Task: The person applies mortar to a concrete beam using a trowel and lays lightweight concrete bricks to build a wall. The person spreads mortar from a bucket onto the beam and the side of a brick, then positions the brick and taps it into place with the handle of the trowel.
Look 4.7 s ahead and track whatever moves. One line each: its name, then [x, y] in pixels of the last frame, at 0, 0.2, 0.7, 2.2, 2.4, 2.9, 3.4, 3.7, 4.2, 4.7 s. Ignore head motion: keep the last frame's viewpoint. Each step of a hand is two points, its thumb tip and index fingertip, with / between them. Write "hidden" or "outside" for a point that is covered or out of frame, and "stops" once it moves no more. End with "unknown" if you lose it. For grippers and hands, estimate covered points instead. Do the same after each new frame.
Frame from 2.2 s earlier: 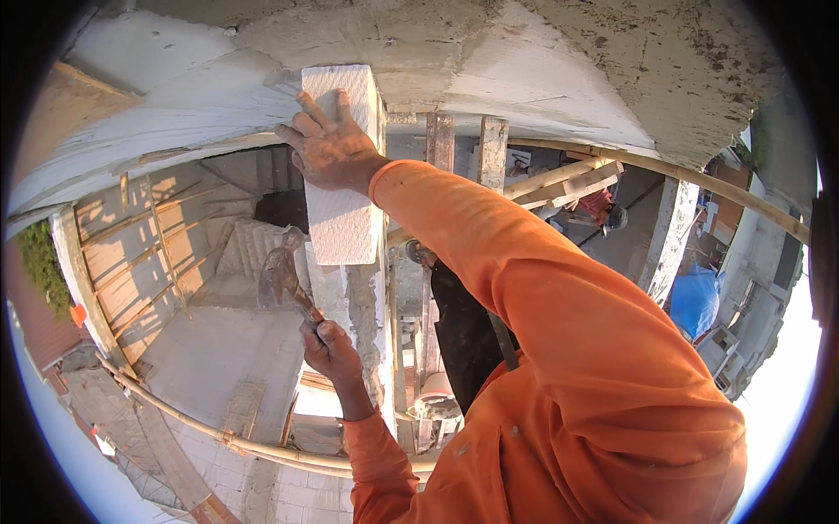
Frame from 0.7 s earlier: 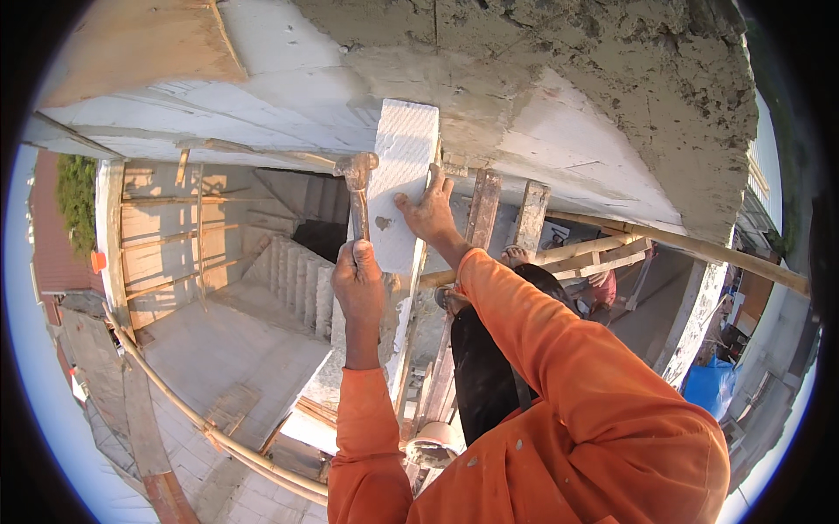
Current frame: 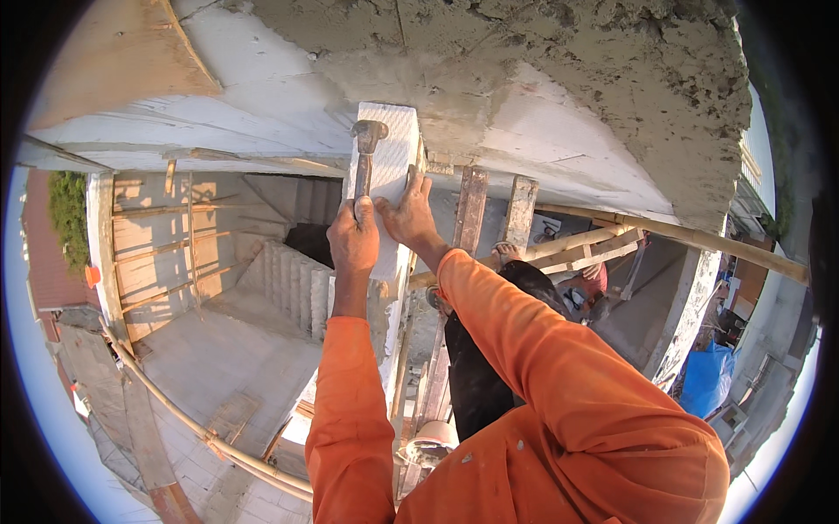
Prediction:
metal claw hammer: [366, 160] [371, 160] [373, 325] [447, 392] [468, 409] [520, 426] [482, 448] [454, 423] [447, 411] [452, 414]
left hand: [366, 197]/[362, 208] [372, 198]/[368, 212] [381, 354]/[377, 358] [453, 405]/[461, 407] [477, 422]/[485, 422] [529, 431]/[537, 428] [493, 451]/[498, 450] [464, 430]/[467, 429] [461, 418]/[459, 416] [462, 441]/[460, 445]
right hand: [382, 203]/[417, 168] [385, 200]/[420, 165] [391, 192]/[422, 147] [375, 138]/[377, 119] [373, 125]/[376, 111] [364, 108]/[367, 91] [420, 122]/[423, 100] [528, 252]/[527, 236] [489, 328]/[496, 313] [504, 346]/[507, 325]

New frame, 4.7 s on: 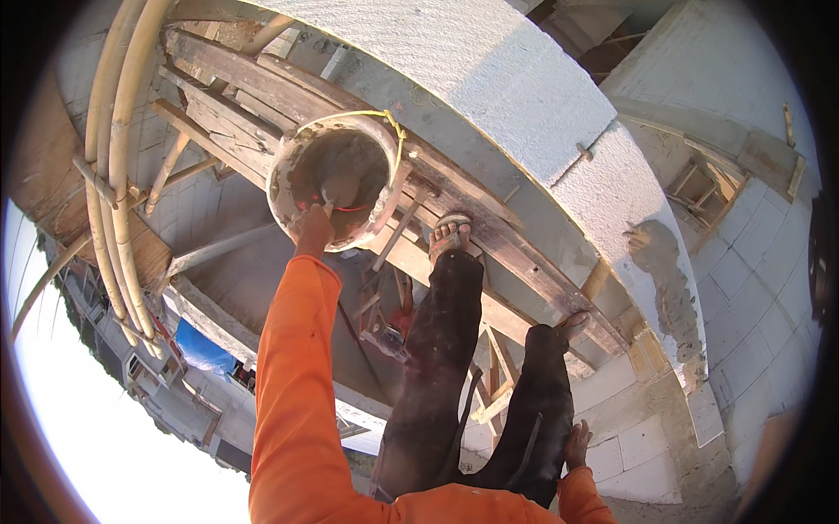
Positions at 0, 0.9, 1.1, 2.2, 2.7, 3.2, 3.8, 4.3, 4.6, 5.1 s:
wooden-handled mortar trowel: [332, 200] [609, 372] [639, 372] [659, 369] [668, 380] [680, 414] [683, 428] [683, 423] [687, 440] [676, 410]
left hand: [327, 224]/[313, 210] [589, 402]/[597, 383] [622, 390]/[628, 378] [643, 383]/[644, 380] [652, 395]/[658, 389] [668, 424]/[673, 414] [670, 437]/[672, 432] [672, 433]/[670, 428] [674, 452]/[674, 446] [656, 425]/[657, 420]
right hand: [576, 427]/[581, 421] [573, 405]/[571, 394] [576, 403]/[571, 392] [597, 417]/[596, 408] [600, 408]/[592, 396] [614, 395]/[606, 383] [604, 407]/[601, 397] [584, 421]/[581, 413] [559, 427]/[555, 419] [554, 427]/[550, 420]

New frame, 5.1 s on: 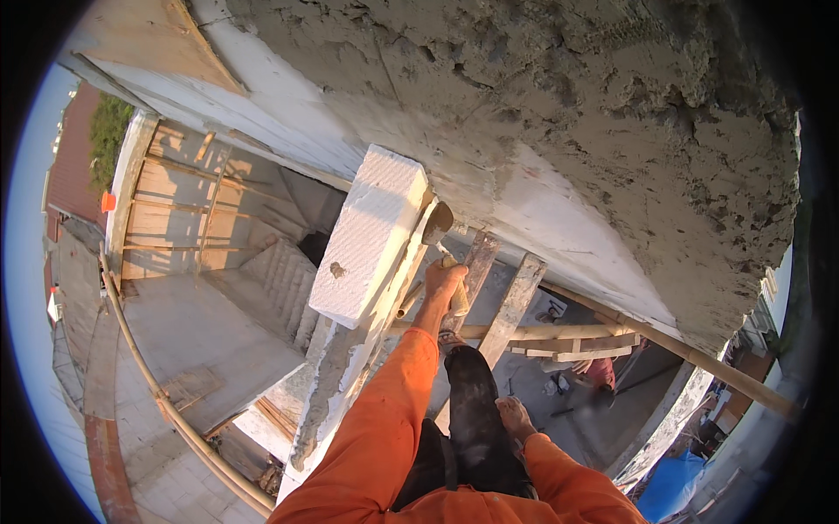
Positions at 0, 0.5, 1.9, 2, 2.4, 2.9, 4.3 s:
wooden-handled mortar trowel: [439, 237] [440, 225] [434, 230] [436, 230] [314, 292] [286, 327] [374, 206]
left hand: [470, 268]/[464, 267] [457, 245]/[456, 245] [461, 253]/[459, 255] [460, 266]/[457, 260] [331, 357]/[325, 335] [281, 369]/[275, 361] [370, 213]/[376, 203]
right hand: [500, 405]/[499, 405] [518, 412]/[516, 409] [511, 414]/[511, 405] [514, 414]/[513, 404] [498, 347]/[497, 339] [371, 200]/[387, 163] [396, 188]/[403, 160]

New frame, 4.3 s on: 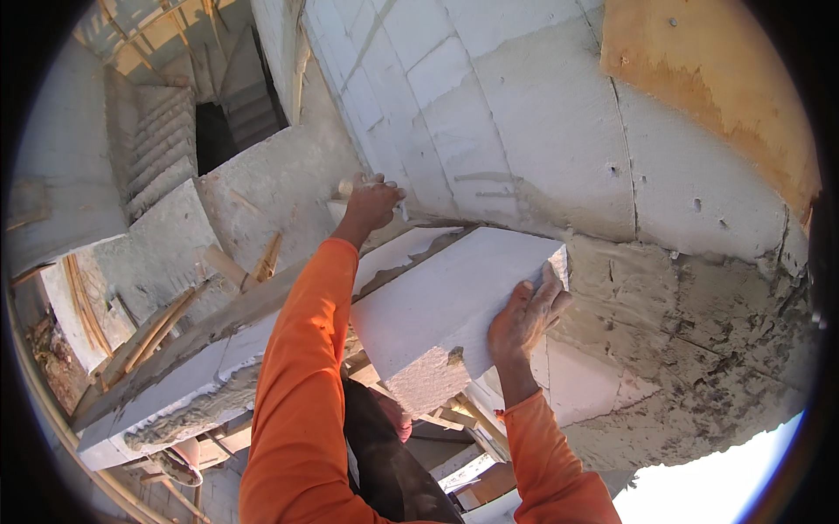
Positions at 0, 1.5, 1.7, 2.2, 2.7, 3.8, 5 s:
wooden-handled mortar trowel: [393, 203] [468, 229] [487, 227] [455, 229] [497, 234] [378, 222] [352, 272]
left hand: [383, 207]/[397, 201] [459, 220]/[457, 219] [470, 235]/[470, 227] [429, 209]/[426, 209] [471, 242]/[470, 237] [361, 230]/[368, 223] [337, 279]/[344, 270]
right hand: [528, 286]/[550, 266] [507, 284]/[536, 267] [505, 283]/[532, 267] [505, 285]/[532, 265] [503, 282]/[529, 262] [509, 282]/[537, 263] [518, 281]/[543, 263]

